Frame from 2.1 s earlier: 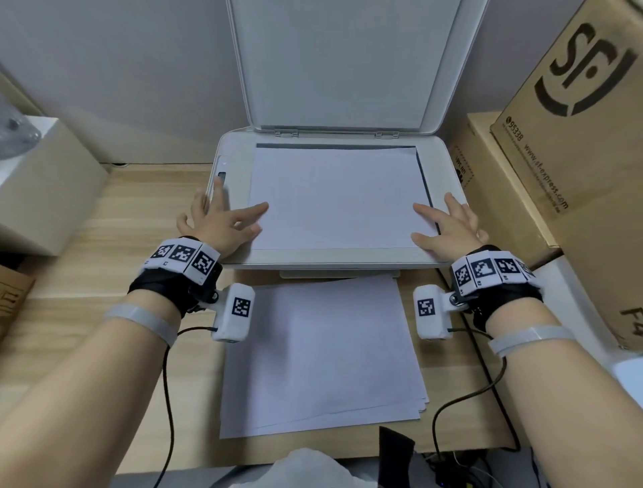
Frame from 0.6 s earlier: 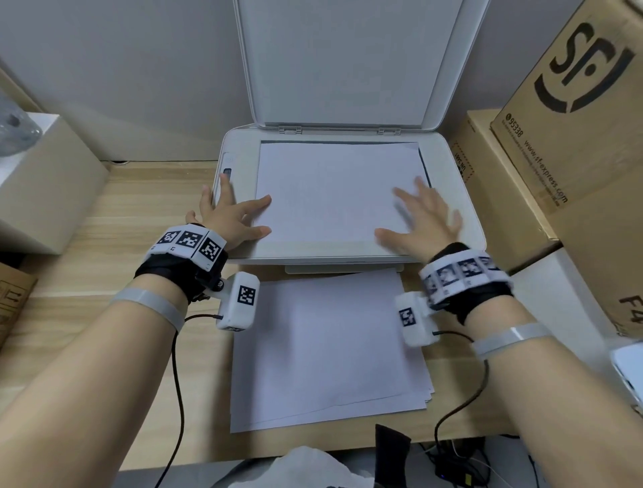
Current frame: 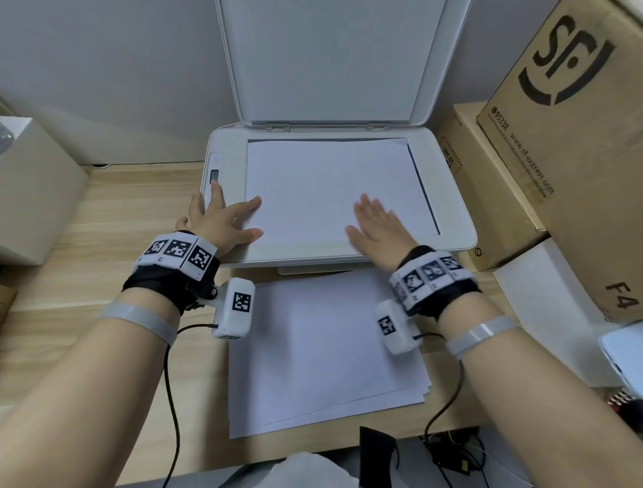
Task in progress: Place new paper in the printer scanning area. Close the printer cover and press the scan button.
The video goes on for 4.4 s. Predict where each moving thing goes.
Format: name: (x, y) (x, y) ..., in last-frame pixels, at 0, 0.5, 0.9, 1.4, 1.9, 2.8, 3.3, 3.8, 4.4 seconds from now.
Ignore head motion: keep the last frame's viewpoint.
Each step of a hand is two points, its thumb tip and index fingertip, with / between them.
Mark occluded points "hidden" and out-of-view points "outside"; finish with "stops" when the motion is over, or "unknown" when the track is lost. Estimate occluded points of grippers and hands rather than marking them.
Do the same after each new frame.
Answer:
left hand: (261, 229)/(258, 197) (260, 229)/(255, 199) (261, 229)/(258, 196) (256, 227)/(257, 196) (262, 229)/(257, 196) (251, 224)/(255, 196) (259, 231)/(256, 198) (268, 30)/(222, 25) outside
right hand: (347, 228)/(356, 203) (257, 201)/(264, 186) (364, 176)/(376, 170) (264, 182)/(264, 167) (289, 167)/(304, 152) (235, 225)/(253, 207) (382, 202)/(400, 195) (418, 18)/(451, 33) outside

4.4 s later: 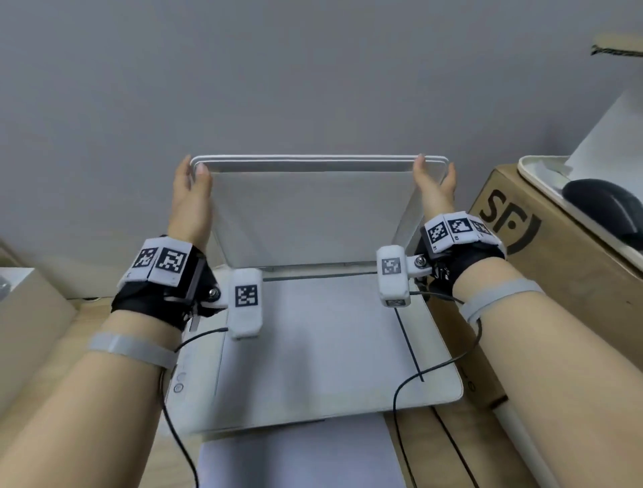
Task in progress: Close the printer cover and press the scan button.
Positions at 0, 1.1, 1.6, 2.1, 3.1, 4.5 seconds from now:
white HP printer cover: (318, 209) (315, 324) stops
left hand: (200, 164)/(191, 157) (240, 382)/(220, 353) (150, 376)/(186, 339) (179, 344)/(181, 330) (241, 367)/(174, 341) (241, 367)/(172, 341)
right hand: (418, 158)/(450, 168) (393, 364)/(416, 337) (389, 359)/(411, 330) (389, 359)/(411, 329) (380, 365)/(412, 318) (380, 366)/(411, 319)

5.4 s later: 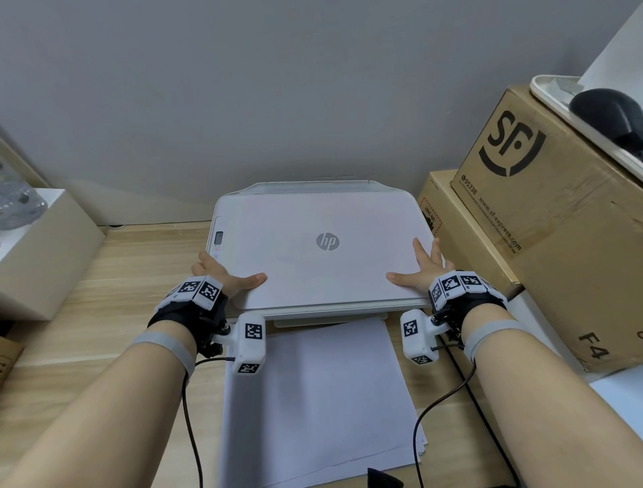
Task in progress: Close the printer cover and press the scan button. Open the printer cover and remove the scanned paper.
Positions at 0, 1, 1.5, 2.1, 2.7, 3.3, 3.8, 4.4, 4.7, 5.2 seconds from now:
white sheet of paper: hidden hidden (328, 262) (328, 262) (328, 262) (326, 252) (328, 248) (318, 335) (318, 383) (319, 391)
white HP printer cover: (328, 242) (327, 245) (330, 219) (331, 113) (329, 107) (324, 208) stops
left hand: (262, 276)/(198, 253) (244, 293)/(229, 274) (221, 230)/(225, 229) (252, 149)/(223, 108) (260, 150)/(221, 117) (265, 268)/(253, 240) (262, 256)/(255, 230) (228, 361)/(230, 373) (241, 415)/(227, 429) (225, 386)/(204, 398)
right hand: (385, 276)/(415, 239) (404, 289)/(421, 271) (451, 219)/(466, 212) (409, 122)/(442, 97) (402, 142)/(424, 121) (386, 263)/(401, 240) (397, 254)/(400, 235) (402, 361)/(406, 353) (392, 399)/(398, 397) (415, 374)/(431, 373)

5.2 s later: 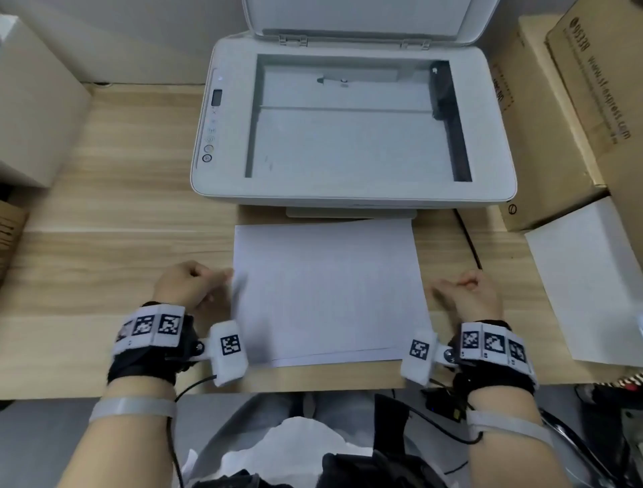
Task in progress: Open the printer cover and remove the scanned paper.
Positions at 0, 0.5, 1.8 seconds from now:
white HP printer cover: (367, 14) (367, 14) (361, 99)
left hand: (232, 273)/(210, 281) outside (255, 144)/(226, 121)
right hand: (436, 281)/(454, 282) (459, 16)/(480, 8) (479, 151)/(511, 145)

